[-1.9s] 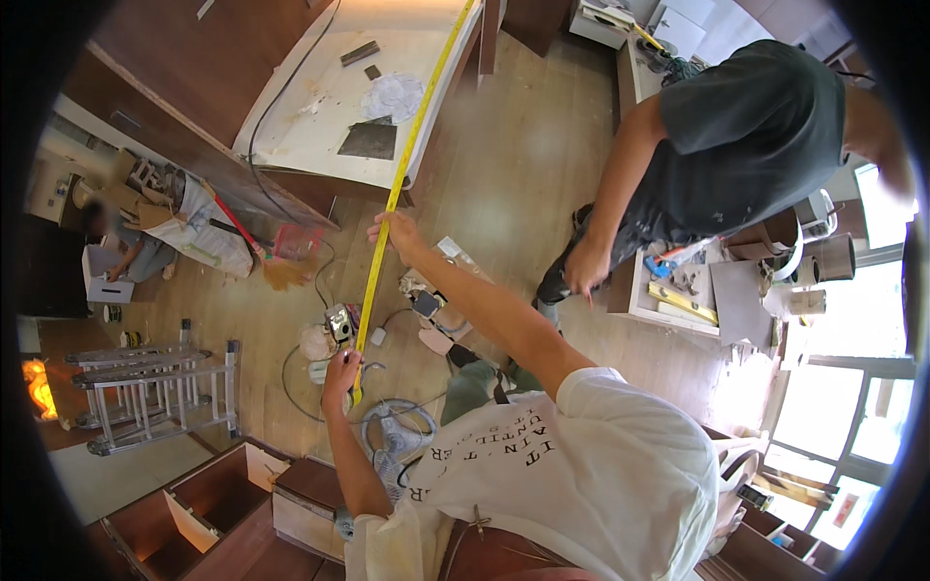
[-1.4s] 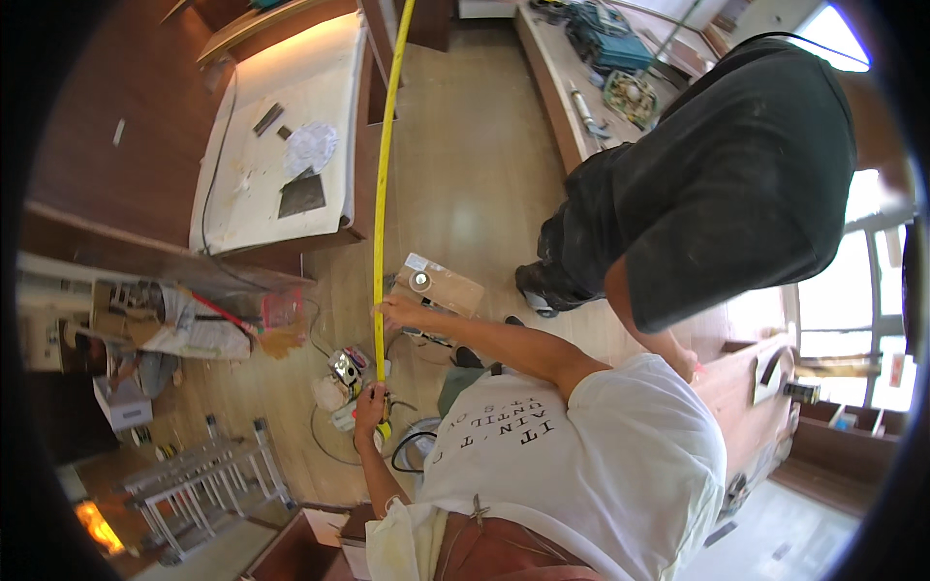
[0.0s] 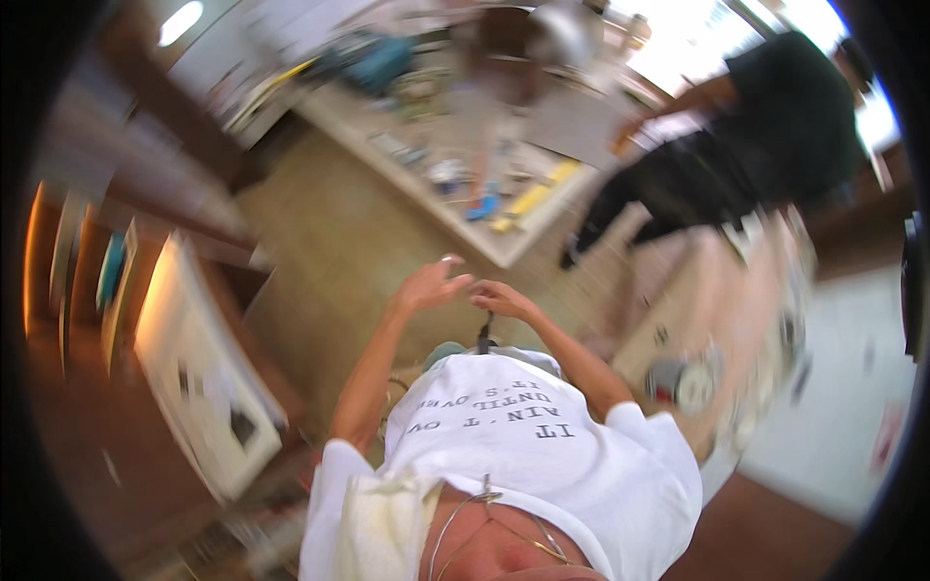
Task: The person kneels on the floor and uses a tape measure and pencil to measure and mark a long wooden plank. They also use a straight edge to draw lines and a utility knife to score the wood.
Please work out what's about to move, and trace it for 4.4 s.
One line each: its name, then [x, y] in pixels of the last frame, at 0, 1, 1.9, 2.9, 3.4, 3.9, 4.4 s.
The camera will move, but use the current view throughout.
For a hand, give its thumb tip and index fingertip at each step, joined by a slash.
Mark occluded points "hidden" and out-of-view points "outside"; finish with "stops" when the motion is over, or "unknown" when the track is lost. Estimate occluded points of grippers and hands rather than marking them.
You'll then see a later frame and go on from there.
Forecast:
yellow tape measure: [465, 288] hidden hidden [707, 190] [734, 194] [727, 178] [734, 158]
left hand: [469, 282]/[458, 263] [598, 250]/[589, 242] [640, 175]/[627, 174] [717, 187]/[708, 181] [741, 195]/[728, 194] [738, 176]/[723, 174] [744, 160]/[731, 157]
right hand: [476, 301]/[474, 292] [602, 275]/[600, 274] [631, 222]/[627, 224] [701, 191]/[696, 190] [746, 202]/[743, 204] [736, 182]/[730, 184] [730, 188]/[727, 191]

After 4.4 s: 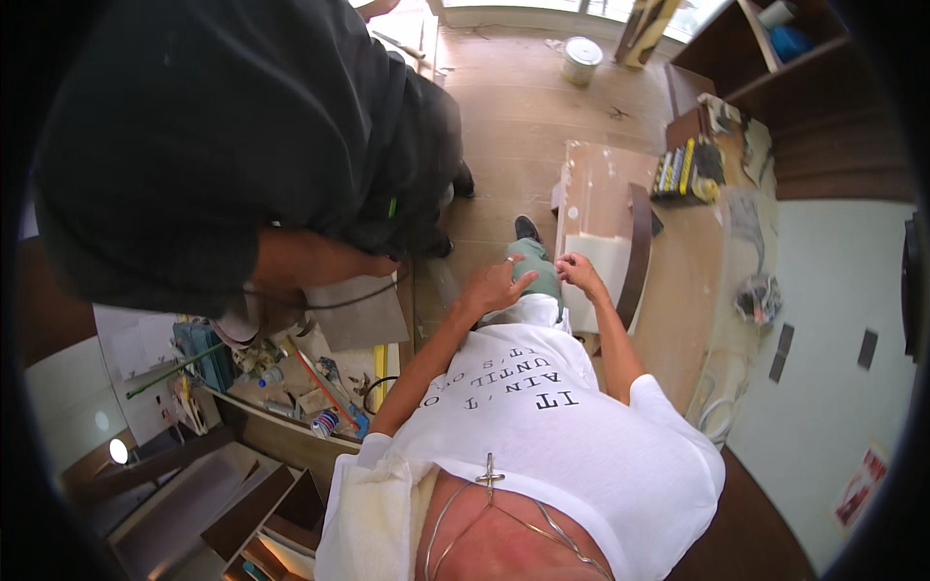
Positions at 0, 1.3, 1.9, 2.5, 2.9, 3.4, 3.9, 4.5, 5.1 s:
yellow tape measure: [516, 276] [511, 10] outside outside outside outside outside outside outside
left hand: [533, 275]/[518, 256] outside/[494, 7] outside outside outside outside outside outside outside
right hand: [556, 261]/[556, 262] [511, 10]/[507, 19] outside outside outside outside outside outside outside

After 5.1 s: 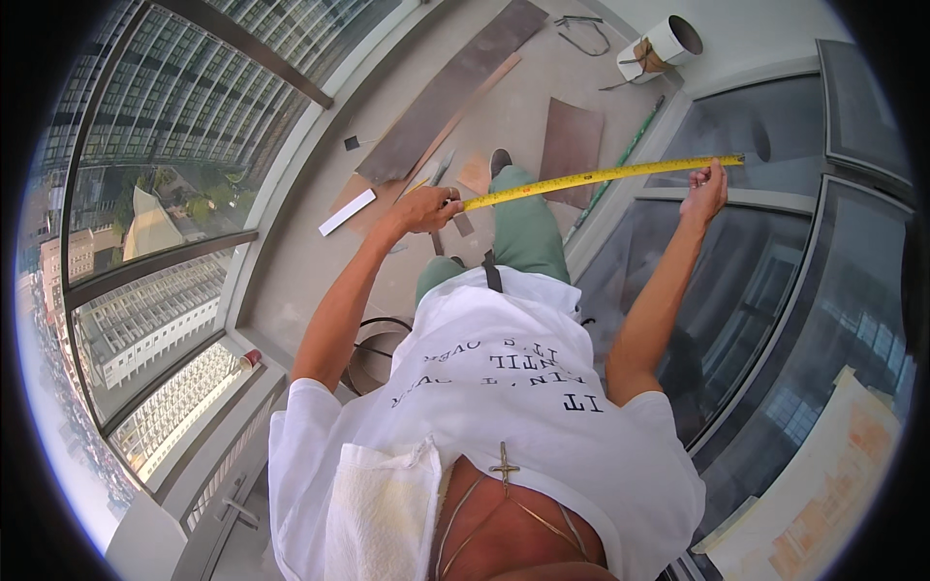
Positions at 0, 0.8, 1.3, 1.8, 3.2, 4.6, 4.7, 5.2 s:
yellow tape measure: [450, 208] [417, 119] [440, 103] [454, 95] [397, 171] [407, 170] [407, 170] [406, 157]
left hand: [463, 206]/[456, 209] [421, 114]/[419, 121] [443, 100]/[441, 104] [458, 92]/[456, 96] [405, 160]/[402, 173] [416, 147]/[404, 162] stops
right hand: [717, 161]/[710, 164] [527, 58]/[531, 60] [518, 43]/[527, 29] [532, 28]/[534, 30] [538, 29]/[545, 30] [542, 26]/[550, 27] [542, 25]/[550, 26] [536, 28]/[542, 31]

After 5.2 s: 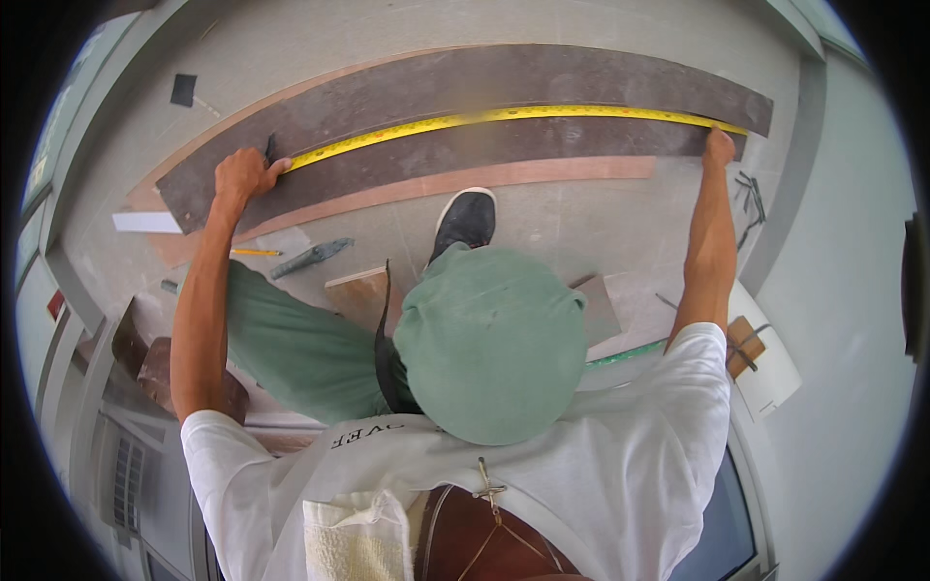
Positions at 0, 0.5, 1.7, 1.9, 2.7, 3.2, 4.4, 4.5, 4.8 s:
yellow tape measure: [269, 168] [272, 158] [288, 144] [292, 143] [293, 142] hidden [290, 150] [287, 152] [286, 159]
yellow pencil: [256, 251] [256, 251] [263, 234] [270, 222] [316, 151] [327, 140] [445, 128] [459, 136] [419, 169]
left hand: [297, 156]/[262, 165] [297, 156]/[265, 163] [310, 143]/[279, 153] [310, 146]/[282, 146] [309, 146]/[285, 142] unknown
right hand: [720, 134]/[718, 142] [764, 150]/[767, 151] [265, 249]/[266, 237] [282, 249]/[280, 238] [323, 127]/[326, 121] [326, 123]/[343, 124] [452, 90]/[436, 90] [469, 98]/[452, 96] [436, 123]/[414, 132]

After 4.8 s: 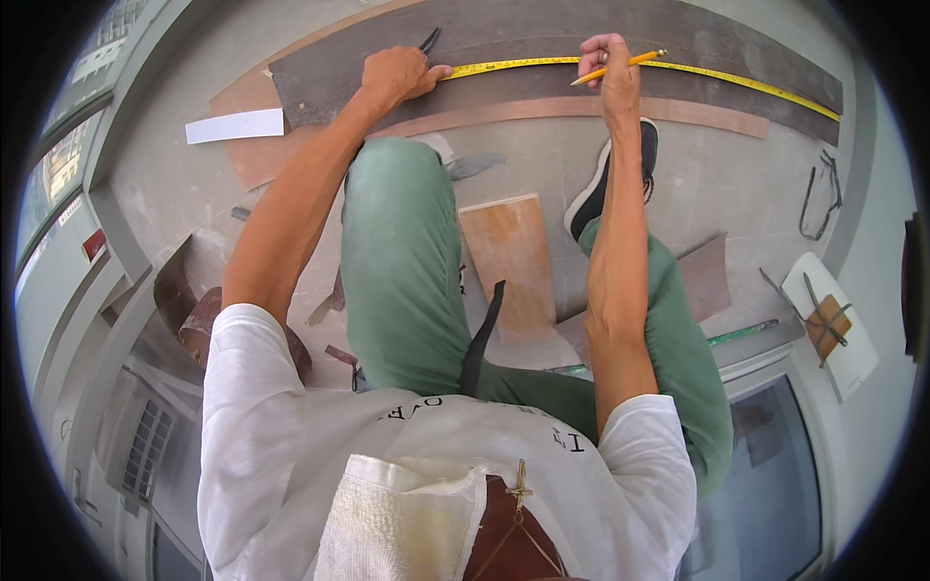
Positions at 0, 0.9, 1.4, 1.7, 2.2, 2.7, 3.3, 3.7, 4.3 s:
yellow tape measure: [424, 73] [434, 72] [433, 73] [414, 80] [420, 89] [419, 95] [416, 98] [417, 99] [428, 106]
yellow pencil: [619, 67] [514, 43] [536, 43] [632, 94] [640, 103] [715, 109] [774, 121] stops
left hand: [450, 74]/[410, 79] [455, 71]/[419, 72] [455, 70]/[419, 73] [442, 76]/[411, 86] [446, 88]/[413, 98] [444, 93]/[413, 101] [445, 96]/[412, 107] [448, 98]/[414, 108] [455, 101]/[417, 109]
right hand: [615, 40]/[582, 52] [480, 36]/[490, 47] [510, 22]/[507, 43] [632, 74]/[620, 71] [636, 95]/[652, 92] [692, 107]/[698, 106] [766, 122]/[777, 118] [759, 120]/[767, 111] [763, 121]/[770, 113]

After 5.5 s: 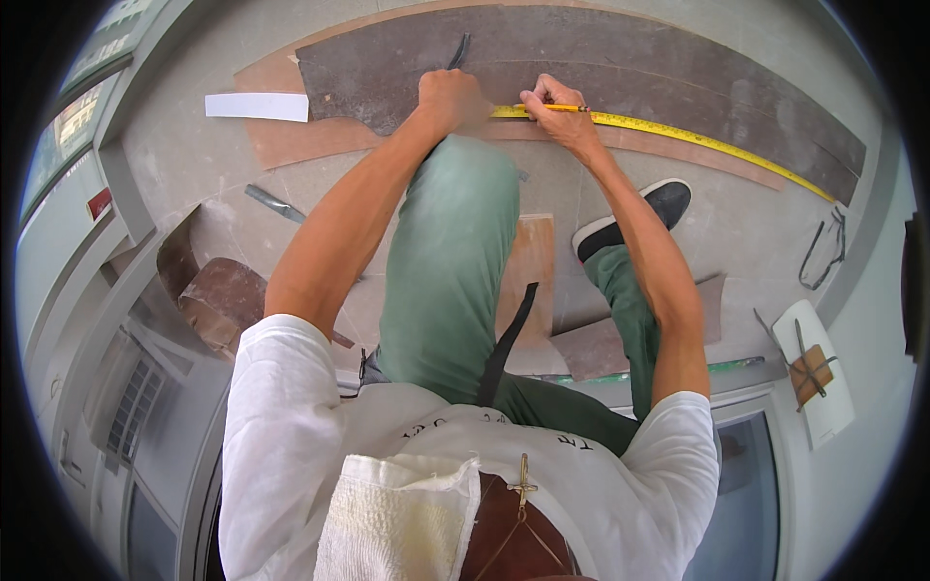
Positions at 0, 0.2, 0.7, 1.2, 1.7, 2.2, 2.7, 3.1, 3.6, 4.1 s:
yellow tape measure: [474, 107] [475, 107] [475, 107] [477, 105] [470, 98] [520, 67] [367, 90] [315, 216] [313, 197] [314, 194]
yellow pencil: [555, 107] [554, 106] [552, 105] [552, 106] [672, 81] [803, 406] [779, 358] [407, 216] [347, 201] [347, 201]
utility knife with grey wrapped handle: [522, 176] [522, 176] [522, 176] [522, 176] [522, 176] [522, 176] [522, 176] [522, 176] [422, 184] [508, 212]
left hand: [483, 108]/[462, 105] [488, 108]/[465, 104] [491, 108]/[465, 102] [493, 108]/[467, 100] [487, 106]/[464, 99] [553, 87]/[531, 61] [387, 85]/[385, 56] [321, 200]/[311, 187] [316, 185]/[292, 176] [267, 124]/[276, 85]
right hand: [526, 98]/[538, 103] [529, 94]/[542, 104] [530, 92]/[541, 102] [528, 90]/[540, 100] [650, 84]/[651, 72] [781, 392]/[802, 364] [753, 329]/[765, 302] [442, 205]/[446, 191] [441, 175]/[433, 154] [520, 215]/[510, 195]

